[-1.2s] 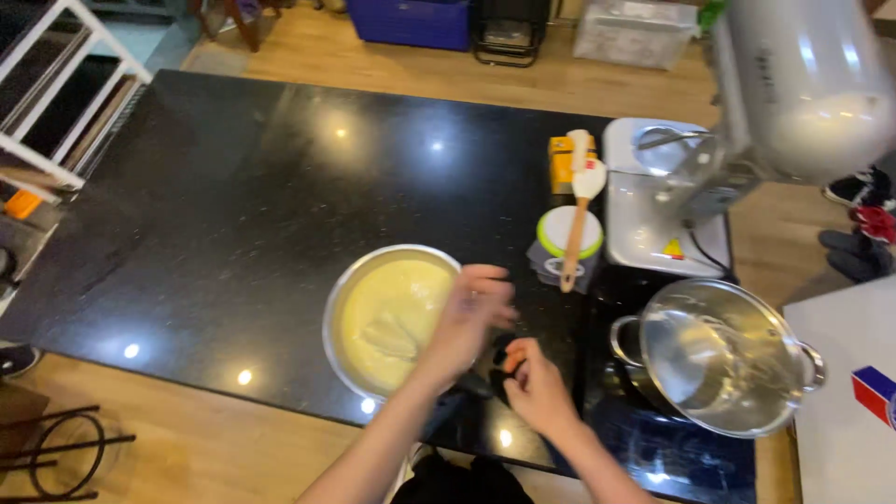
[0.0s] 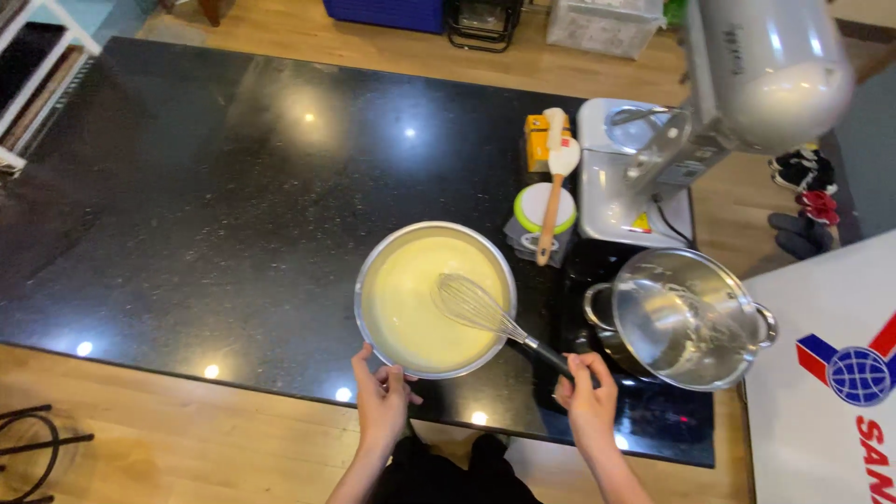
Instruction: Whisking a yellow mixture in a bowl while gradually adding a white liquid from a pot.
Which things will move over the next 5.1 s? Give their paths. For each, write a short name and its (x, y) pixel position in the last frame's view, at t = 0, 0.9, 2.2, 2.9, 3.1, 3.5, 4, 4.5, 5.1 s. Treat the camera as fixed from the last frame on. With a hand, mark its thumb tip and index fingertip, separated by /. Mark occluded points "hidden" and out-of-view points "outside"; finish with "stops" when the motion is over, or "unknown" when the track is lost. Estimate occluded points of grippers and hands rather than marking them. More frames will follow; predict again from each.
steel mixing bowl: (435, 300) (468, 301) (468, 301) (480, 281) (519, 264) (612, 257) (654, 255) (666, 255) (685, 250)
wire whisk with black handle: (512, 330) (754, 368) hidden (705, 347) stops
white spatula with wooden handle: (554, 200) (554, 200) (473, 210) (489, 169) (518, 135) (600, 124) (631, 131) (642, 136) (658, 142)
left hand: (397, 367)/(373, 344) (505, 266)/(492, 254) (398, 334)/(387, 333) (379, 301)/(392, 316) (408, 286)/(426, 307) (492, 276)/(511, 297) (553, 276)/(567, 295) (579, 278)/(588, 299) (608, 276)/(610, 301)
right hand: (575, 359)/(565, 364) (834, 428)/(820, 436) (499, 228)/(510, 227) (521, 197)/(533, 205) (566, 174)/(576, 180) (667, 168)/(662, 173) (704, 177)/(698, 183) (716, 183)/(703, 184) (732, 188)/(714, 184)

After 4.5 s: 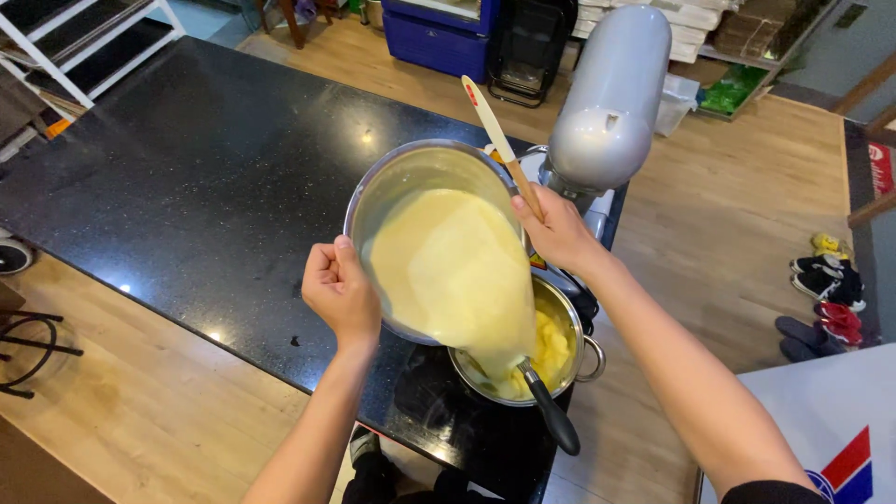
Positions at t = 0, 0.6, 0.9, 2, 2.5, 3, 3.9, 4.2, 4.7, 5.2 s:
steel mixing bowl: (437, 245) (447, 242) (451, 244) (535, 253) (520, 271) (495, 306) (506, 320) (496, 293) (507, 298) (495, 288)
white spatula with wooden handle: (512, 165) (527, 173) (539, 179) (643, 256) (673, 264) (625, 342) (618, 304) (585, 355) (646, 245) (626, 240)
left hand: (341, 239)/(354, 263) (355, 239)/(364, 266) (363, 240)/(369, 271) (496, 310)/(458, 336) (474, 272)/(444, 286) (456, 230)/(420, 256) (467, 249)/(416, 275) (461, 245)/(413, 270) (453, 220)/(417, 244) (438, 203)/(409, 227)
right hand: (516, 200)/(519, 204) (527, 207)/(528, 206) (536, 212)/(534, 210) (621, 283)/(611, 286) (643, 292)/(629, 292) (640, 399)/(650, 398) (637, 355)/(643, 344) (604, 387)/(613, 377) (642, 291)/(637, 275) (608, 269)/(608, 252)

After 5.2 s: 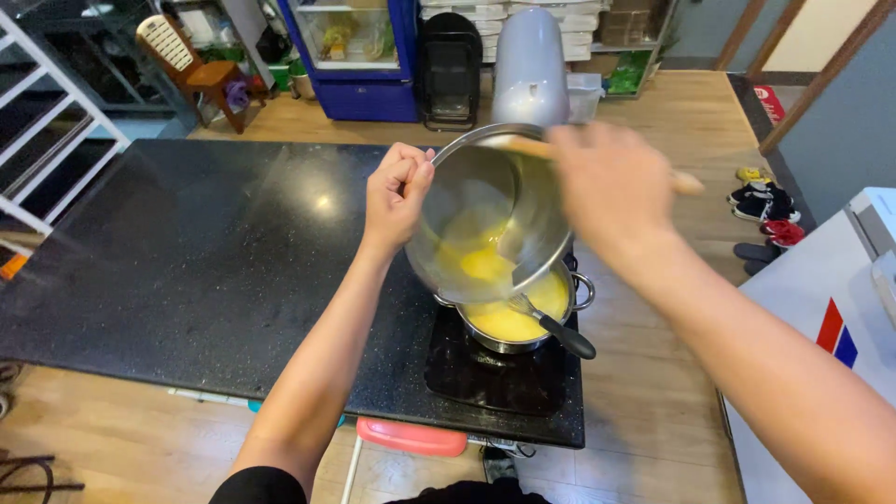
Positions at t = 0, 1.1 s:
steel mixing bowl: (490, 213) (487, 182)
white spatula with wooden handle: (574, 157) (591, 124)
left hand: (428, 164)/(410, 191) (399, 132)/(402, 153)
right hand: (567, 169)/(563, 158) (581, 139)/(587, 129)

